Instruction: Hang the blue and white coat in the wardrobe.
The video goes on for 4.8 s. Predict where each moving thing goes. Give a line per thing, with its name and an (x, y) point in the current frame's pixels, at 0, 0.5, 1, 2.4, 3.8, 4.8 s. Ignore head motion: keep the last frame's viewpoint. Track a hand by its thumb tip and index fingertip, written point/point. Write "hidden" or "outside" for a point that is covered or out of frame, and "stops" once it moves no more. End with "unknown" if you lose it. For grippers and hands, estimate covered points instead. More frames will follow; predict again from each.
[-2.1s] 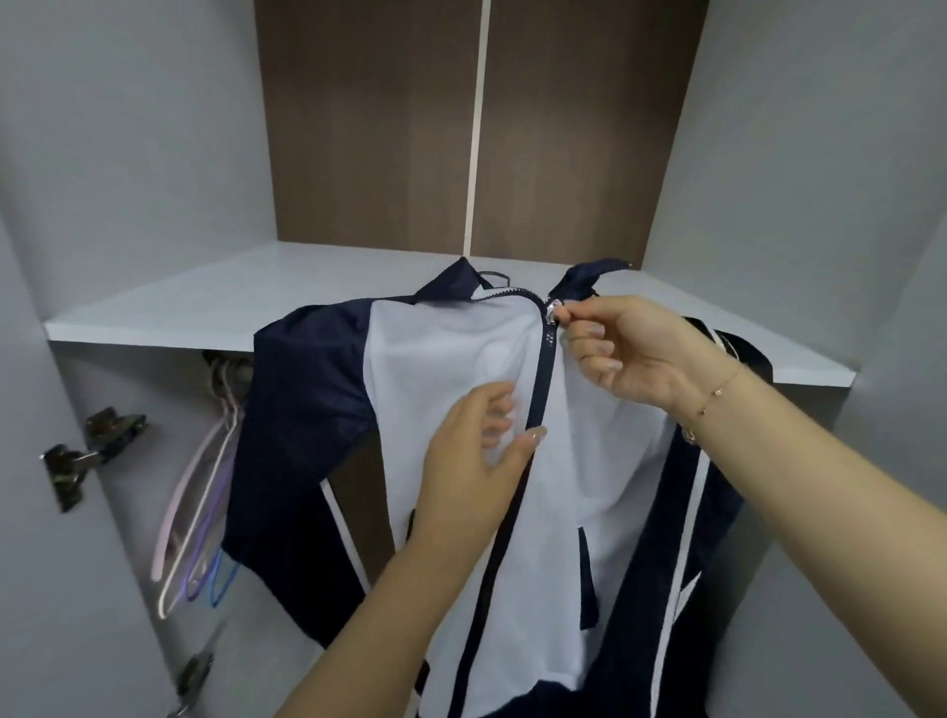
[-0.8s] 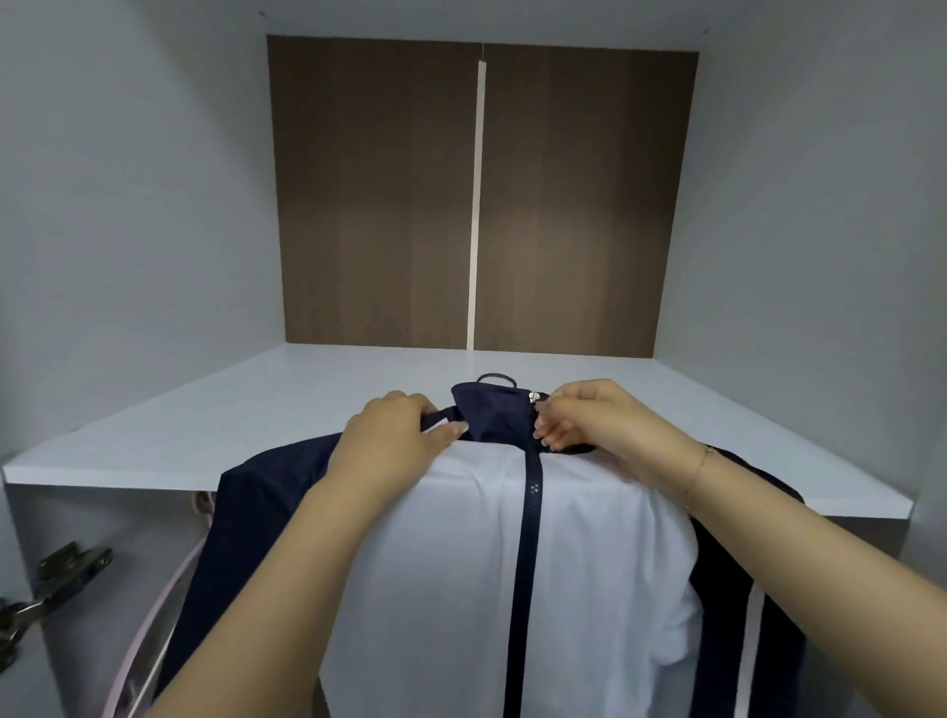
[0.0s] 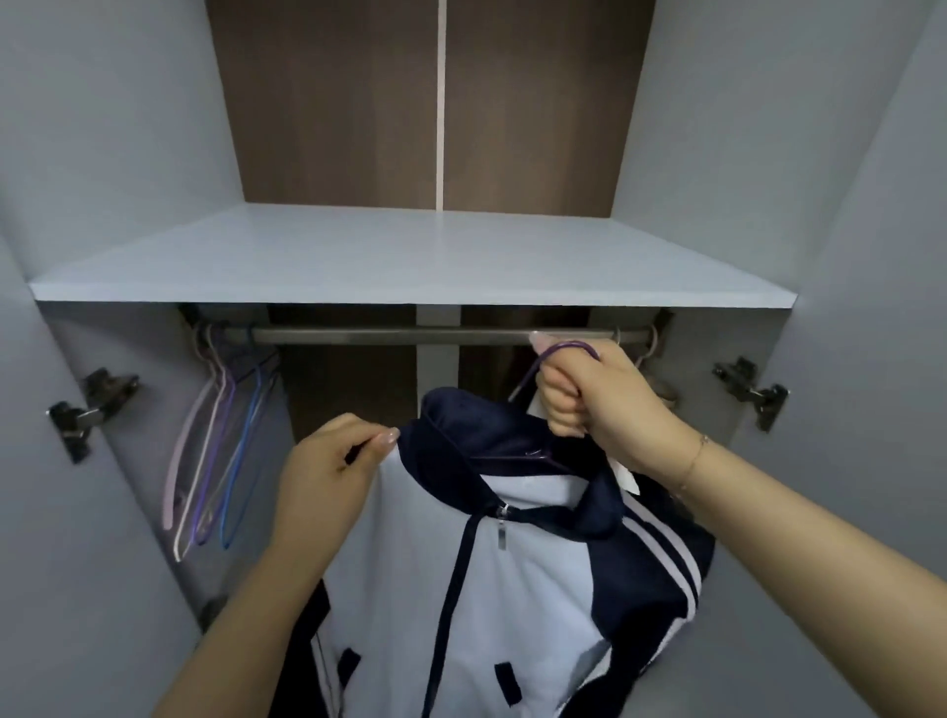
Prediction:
blue and white coat: (488, 585) outside (495, 588) (552, 485) (529, 479) (529, 486)
dark purple hanger: (550, 363) (527, 477) (552, 398) (579, 336) (539, 337) (547, 356)
left hand: (390, 435)/(405, 446) (447, 535)/(454, 558) (458, 445)/(464, 441) (544, 438)/(536, 429) (566, 464)/(555, 429) (609, 597)/(626, 581)
right hand: (530, 330)/(576, 384) (516, 478)/(510, 470) (587, 543)/(609, 582) (627, 482)/(630, 485) (610, 463)/(606, 442) (677, 687)/(659, 651)

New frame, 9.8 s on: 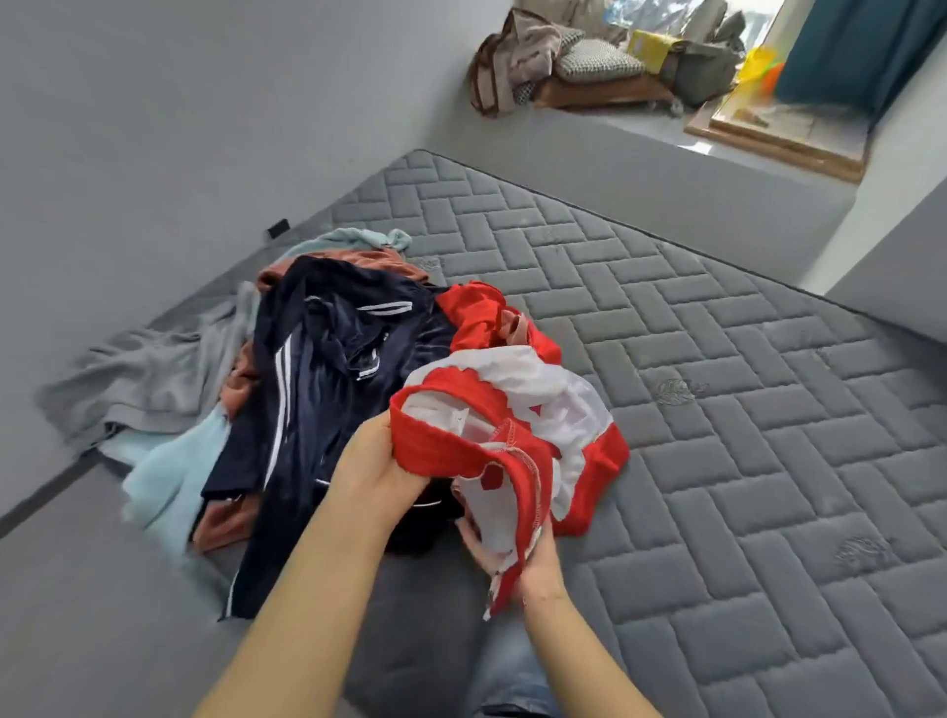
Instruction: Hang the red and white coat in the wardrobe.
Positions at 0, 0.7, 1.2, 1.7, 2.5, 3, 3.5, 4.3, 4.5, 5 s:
red and white coat: (511, 437) (325, 656) (299, 659) (122, 715) outside outside hidden hidden hidden hidden
left hand: (427, 397)/(454, 380) (202, 694)/(228, 674) (205, 650)/(220, 642) outside outside unknown
right hand: (523, 499)/(503, 490) (341, 653)/(332, 657) (399, 694)/(396, 660) (218, 593)/(187, 600) outside unknown

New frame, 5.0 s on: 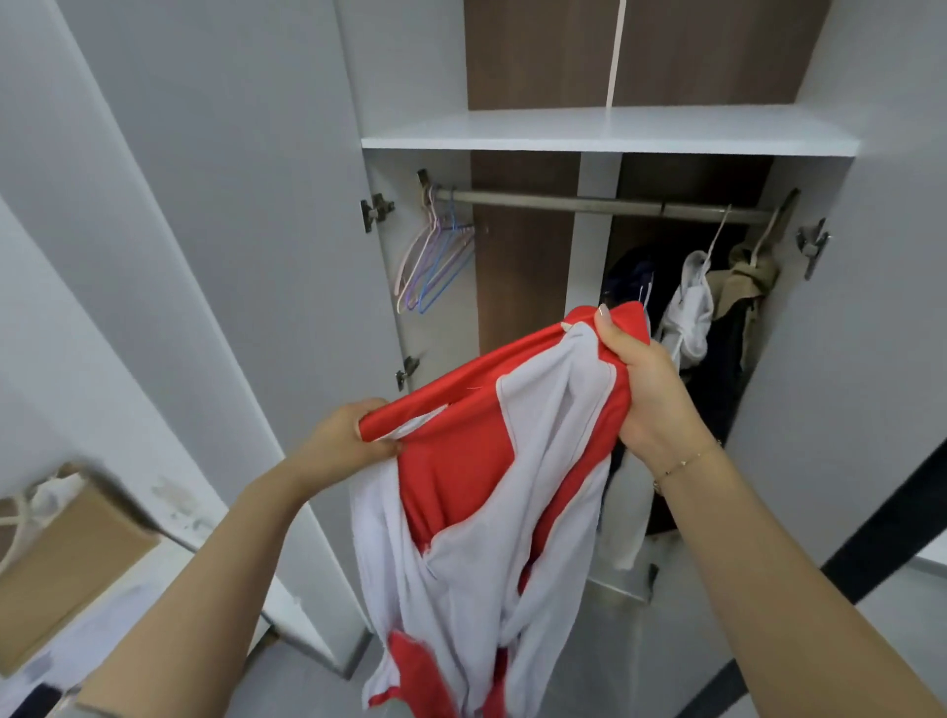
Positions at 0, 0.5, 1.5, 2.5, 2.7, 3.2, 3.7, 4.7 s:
red and white coat: (496, 496) (413, 415) (392, 293) (399, 346) (387, 364) (385, 381) (414, 401) (444, 366)
blue hanger: (447, 259) (447, 259) (451, 249) (495, 337) (490, 372) (476, 415) (471, 368) (445, 209)
left hand: (407, 451)/(407, 425) (355, 329)/(364, 330) (381, 253)/(388, 259) (394, 284)/(401, 299) (390, 295)/(396, 300) (415, 319)/(417, 326) (439, 353)/(421, 325) (402, 245)/(425, 247)
right hand: (594, 312)/(566, 325) (478, 309)/(483, 319) (431, 244)/(440, 238) (501, 327)/(487, 329) (499, 359)/(485, 372) (491, 402)/(477, 419) (476, 358)/(465, 368) (450, 364)/(452, 361)

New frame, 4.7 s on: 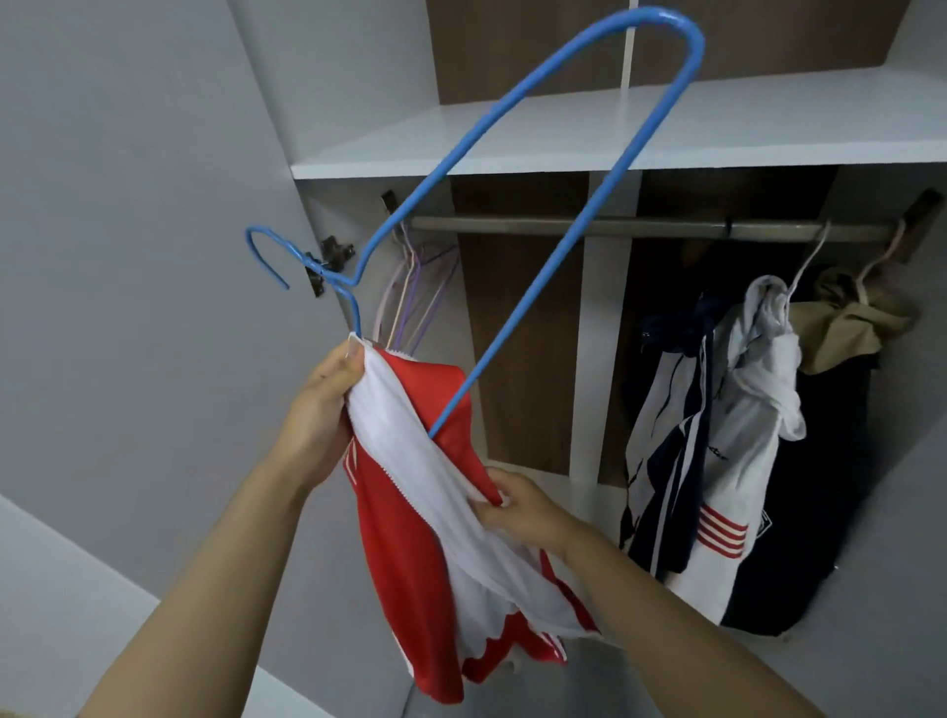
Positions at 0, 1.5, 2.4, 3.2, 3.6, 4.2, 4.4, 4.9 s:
red and white coat: (451, 526) (494, 543) (501, 484) (548, 348) (586, 206) (600, 218) (596, 224) (606, 234)
blue hanger: (429, 281) (529, 451) (521, 293) (563, 100) outside (613, 81) (612, 94) (612, 80)
left hand: (365, 346)/(402, 356) (452, 433)/(462, 431) (382, 330)/(381, 311) (451, 122)/(440, 149) outside/(502, 6) (566, 91)/(554, 100) (564, 95)/(554, 83) (565, 92)/(559, 96)
right hand: (457, 500)/(458, 479) (534, 311)/(527, 344) (597, 301)/(586, 311) (677, 38)/(681, 115) outside (650, 70)/(660, 82) (657, 82)/(662, 99) (651, 92)/(639, 103)

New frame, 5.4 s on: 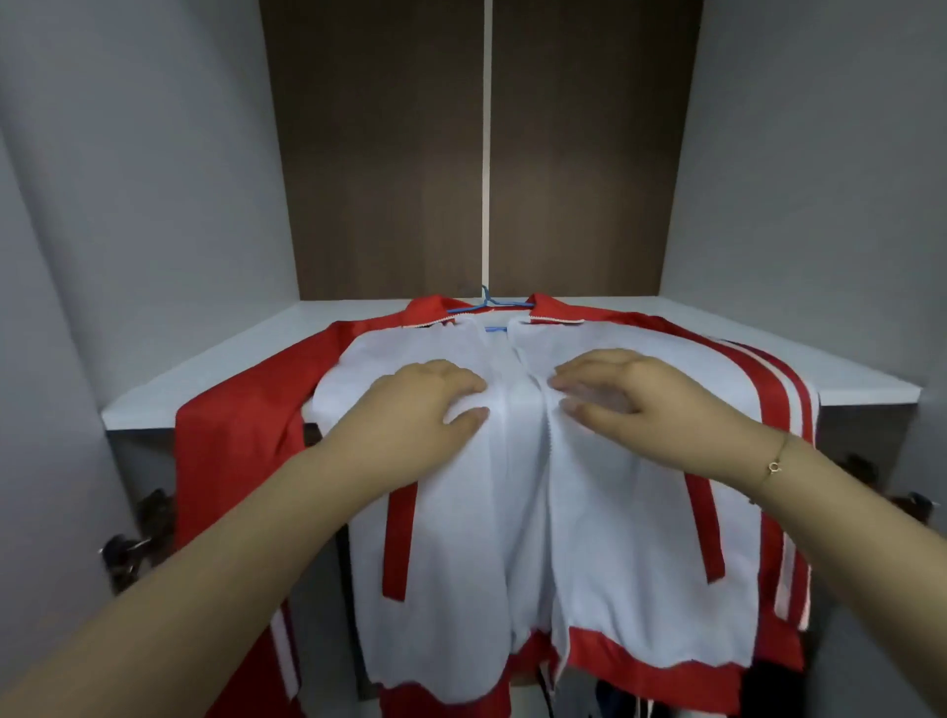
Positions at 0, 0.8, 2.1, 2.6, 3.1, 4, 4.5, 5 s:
red and white coat: (511, 481) (520, 476) (535, 528) (534, 520) (535, 519) (536, 523) (545, 523) (540, 514)
left hand: (483, 402)/(489, 377) (543, 672)/(523, 650) outside outside outside outside (519, 700)/outside (557, 516)/(551, 531)
right hand: (565, 399)/(545, 384) (578, 680)/(564, 665) outside outside outside (587, 662)/(591, 692) (575, 479)/(563, 506) (564, 455)/(548, 487)

